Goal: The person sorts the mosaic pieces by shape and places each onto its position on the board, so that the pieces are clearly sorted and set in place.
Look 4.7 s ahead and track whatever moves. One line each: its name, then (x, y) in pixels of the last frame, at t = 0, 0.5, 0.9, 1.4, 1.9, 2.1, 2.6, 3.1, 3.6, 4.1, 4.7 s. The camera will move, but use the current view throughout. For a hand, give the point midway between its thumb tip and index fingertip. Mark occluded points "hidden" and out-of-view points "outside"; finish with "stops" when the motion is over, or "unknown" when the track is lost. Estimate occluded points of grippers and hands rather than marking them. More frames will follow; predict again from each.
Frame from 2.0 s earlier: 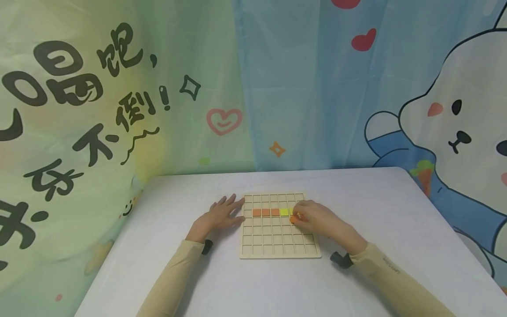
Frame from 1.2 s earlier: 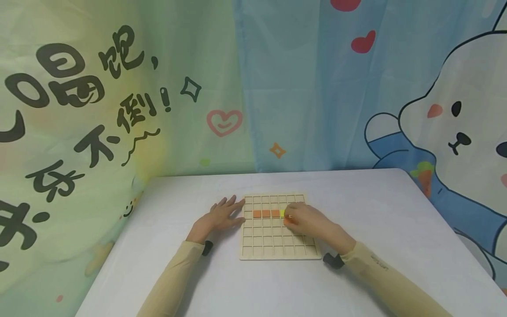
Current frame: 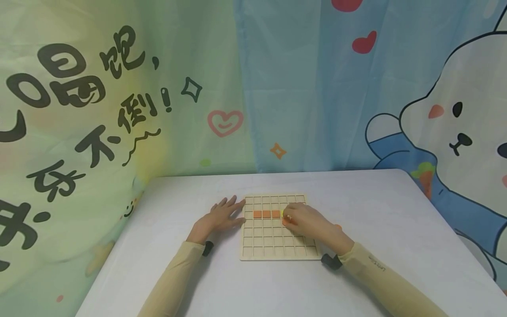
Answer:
right hand: (290, 220) (295, 221) (303, 223) (311, 222) (324, 224) (329, 222) (330, 222) (330, 221) (331, 223) (331, 222) (328, 219)

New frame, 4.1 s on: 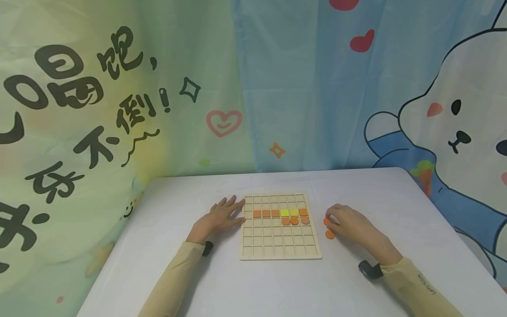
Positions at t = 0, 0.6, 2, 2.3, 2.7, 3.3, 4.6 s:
round orange mosaic piece: (326, 222) (325, 219) (305, 216) (300, 216) (295, 217) (284, 219) (275, 222)
right hand: (330, 221) (328, 218) (308, 216) (304, 217) (299, 216) (289, 219) (280, 220)

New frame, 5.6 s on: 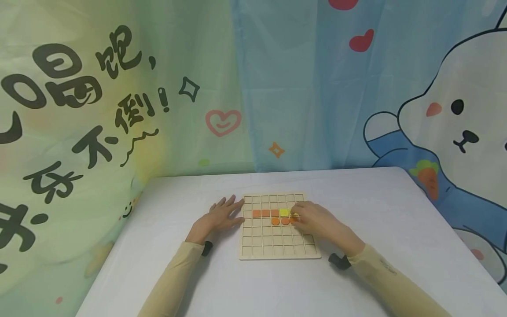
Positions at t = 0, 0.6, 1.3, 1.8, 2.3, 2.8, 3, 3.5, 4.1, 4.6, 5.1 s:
round orange mosaic piece: (328, 236) (328, 236) (328, 236) (328, 232) (328, 231) (328, 229) (327, 227) (319, 223) (308, 219) (297, 219) (286, 220)
right hand: (298, 218) (312, 220) (328, 228) (331, 231) (332, 231) (332, 227) (330, 226) (323, 221) (312, 219) (303, 219) (291, 221)

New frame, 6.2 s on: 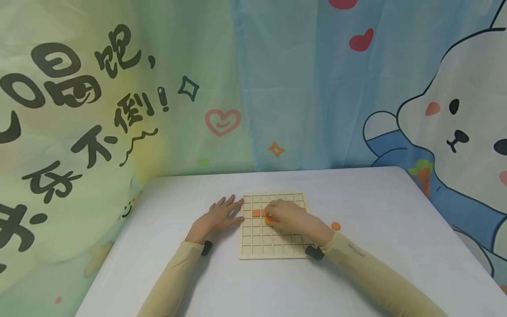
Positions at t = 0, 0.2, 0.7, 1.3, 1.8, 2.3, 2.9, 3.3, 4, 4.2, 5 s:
right hand: (273, 218) (272, 218) (272, 220) (271, 220) (271, 220) (273, 220) (283, 217) (299, 217) (330, 217) (335, 220) (339, 225)

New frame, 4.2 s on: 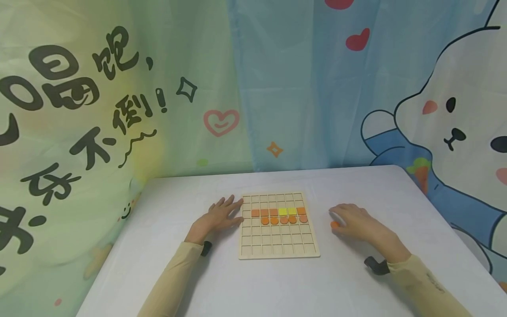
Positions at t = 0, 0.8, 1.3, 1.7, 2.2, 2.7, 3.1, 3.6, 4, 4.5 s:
round orange mosaic piece: (335, 225) (334, 224) (331, 221) (328, 218) (322, 217) (317, 215) (310, 215) (303, 215) (296, 214) (286, 216)
right hand: (334, 219) (338, 224) (334, 221) (332, 218) (326, 216) (319, 214) (312, 215) (306, 215) (301, 214) (291, 216)

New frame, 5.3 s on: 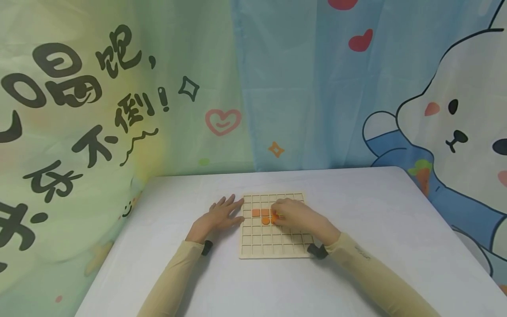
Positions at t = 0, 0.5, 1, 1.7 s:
round orange mosaic piece: (274, 217) (267, 220) (261, 220) hidden
right hand: (281, 219) (272, 220) (266, 219) unknown

